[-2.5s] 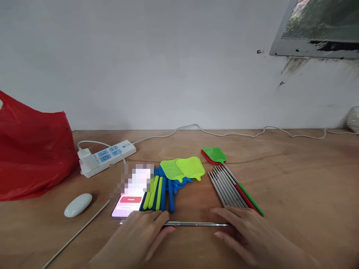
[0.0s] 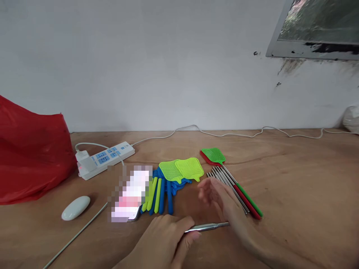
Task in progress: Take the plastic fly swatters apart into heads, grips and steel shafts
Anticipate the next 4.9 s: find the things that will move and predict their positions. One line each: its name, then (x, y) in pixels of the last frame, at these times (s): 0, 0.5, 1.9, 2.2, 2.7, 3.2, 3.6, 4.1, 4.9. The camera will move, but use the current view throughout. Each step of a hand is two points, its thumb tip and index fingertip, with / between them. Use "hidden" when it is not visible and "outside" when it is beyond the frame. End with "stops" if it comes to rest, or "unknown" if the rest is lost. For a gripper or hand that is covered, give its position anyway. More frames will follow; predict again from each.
telescopic steel shaft: (196, 229) (191, 201) (218, 215) (235, 213) (238, 210) (241, 207) (243, 205) (210, 189) (194, 191)
lime green plastic grip: (158, 195) (158, 195) (156, 206) (157, 194) (168, 202) (170, 207) (171, 212) (177, 213) (173, 208)
left hand: (192, 232)/(184, 250) (192, 208)/(194, 212) (160, 185)/(159, 187) (162, 184)/(160, 186) (180, 196)/(179, 197) (183, 199)/(185, 197) (182, 205)/(181, 212) (187, 208)/(188, 214) (186, 201)/(184, 211)
right hand: (212, 177)/(201, 190) (207, 182)/(201, 189) (212, 169)/(212, 182) (213, 168)/(216, 183) (213, 184)/(200, 177) (210, 194)/(193, 180) (217, 166)/(210, 182) (221, 164)/(220, 180) (219, 166)/(211, 167)

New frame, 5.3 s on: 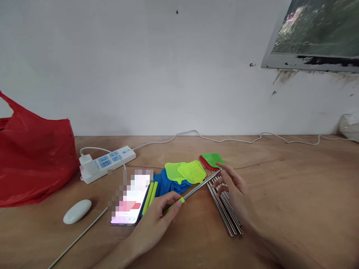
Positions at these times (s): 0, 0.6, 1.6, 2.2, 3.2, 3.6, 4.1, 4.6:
telescopic steel shaft: (192, 192) (191, 191) (189, 192) (190, 194) (184, 189) (184, 190) (186, 195) (187, 198)
lime green swatter head: (192, 172) (192, 172) (192, 172) (192, 172) (192, 172) (193, 171) (208, 171) (207, 166)
left hand: (184, 201)/(183, 212) (184, 201)/(182, 212) (184, 200)/(181, 212) (185, 201)/(183, 212) (182, 198)/(179, 205) (182, 196)/(177, 208) (184, 198)/(183, 213) (186, 203)/(178, 220)
right hand: (221, 170)/(216, 167) (218, 172)/(219, 172) (214, 174)/(209, 179) (213, 174)/(212, 184) (203, 191)/(196, 179) (209, 184)/(199, 182) (218, 168)/(219, 173) (213, 174)/(215, 173)

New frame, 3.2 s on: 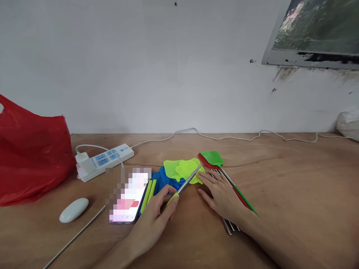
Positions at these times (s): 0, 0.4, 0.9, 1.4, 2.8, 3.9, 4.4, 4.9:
telescopic steel shaft: (183, 187) (182, 188) (185, 193) (186, 196) (186, 194) (185, 197) stops
lime green swatter head: (190, 170) (191, 169) (207, 169) (206, 164) (221, 164) (216, 167) (215, 167) (218, 163)
left hand: (180, 196)/(178, 203) (180, 194)/(176, 206) (183, 196)/(181, 211) (184, 200)/(177, 218) (184, 199)/(177, 217) (185, 201)/(177, 218) (185, 201)/(179, 218) (187, 204)/(180, 223)
right hand: (202, 188)/(195, 177) (208, 182)/(198, 180) (217, 165)/(218, 171) (212, 172)/(214, 171) (213, 175)/(213, 165) (208, 182)/(206, 179) (207, 183)/(206, 182) (212, 176)/(213, 179)

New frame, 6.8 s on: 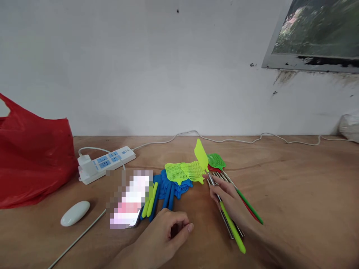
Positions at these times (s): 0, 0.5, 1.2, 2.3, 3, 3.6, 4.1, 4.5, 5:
telescopic steel shaft: (219, 199) (229, 179) (226, 175) hidden (233, 185) stops
lime green plastic grip: (233, 227) hidden hidden hidden (249, 204) stops
lime green swatter head: (201, 155) (212, 157) (213, 161) stops
lime green swatter head: (194, 171) (194, 171) (194, 171) (193, 172) (188, 180) (192, 181) stops
telescopic steel shaft: hidden hidden hidden hidden hidden hidden (222, 213) (202, 203) (193, 202)
left hand: (193, 225)/(182, 242) (193, 224)/(181, 242) (193, 227)/(180, 244) (190, 220)/(179, 238) (189, 221)/(177, 236) (189, 221)/(178, 237) (190, 221)/(178, 235) (187, 214)/(181, 227) (187, 211)/(177, 228)
right hand: (209, 184)/(203, 178) (227, 177)/(224, 171) (228, 177)/(225, 173) (207, 191)/(200, 178) (204, 199)/(197, 189) (210, 193)/(218, 197) (211, 194)/(216, 199) (214, 175)/(206, 190) (208, 184)/(208, 189)

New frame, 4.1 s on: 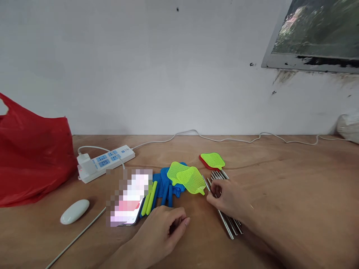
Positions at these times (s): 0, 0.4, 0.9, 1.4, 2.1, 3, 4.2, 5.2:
telescopic steel shaft: (220, 211) (200, 202) (192, 200) (199, 194) (200, 195) (202, 197) (200, 203) (198, 213)
left hand: (188, 219)/(177, 233) (186, 212)/(180, 225) (185, 209)/(176, 226) (185, 208)/(174, 229) (188, 210)/(174, 230) (189, 210)/(173, 233) (191, 216)/(177, 235) (194, 221)/(177, 238)
right hand: (209, 193)/(215, 197) (212, 174)/(205, 188) (207, 182)/(207, 187) (213, 177)/(213, 182) (211, 179)/(211, 184) (215, 174)/(230, 190) (201, 192)/(211, 214) (198, 201)/(210, 220)

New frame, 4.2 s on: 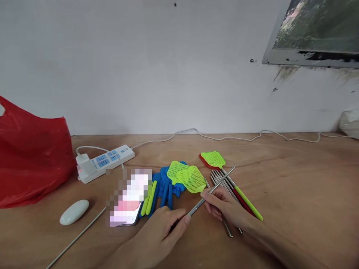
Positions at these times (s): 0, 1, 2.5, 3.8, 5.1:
telescopic steel shaft: (201, 203) (198, 213) (196, 215) (189, 212) (184, 211)
left hand: (192, 216)/(178, 235) (194, 221)/(178, 238) (191, 225)/(172, 239) (189, 215)/(169, 234) (190, 213)/(172, 230)
right hand: (201, 192)/(212, 214) (198, 202)/(211, 220) (205, 195)/(216, 214) (218, 176)/(226, 167) (213, 181)/(212, 184)

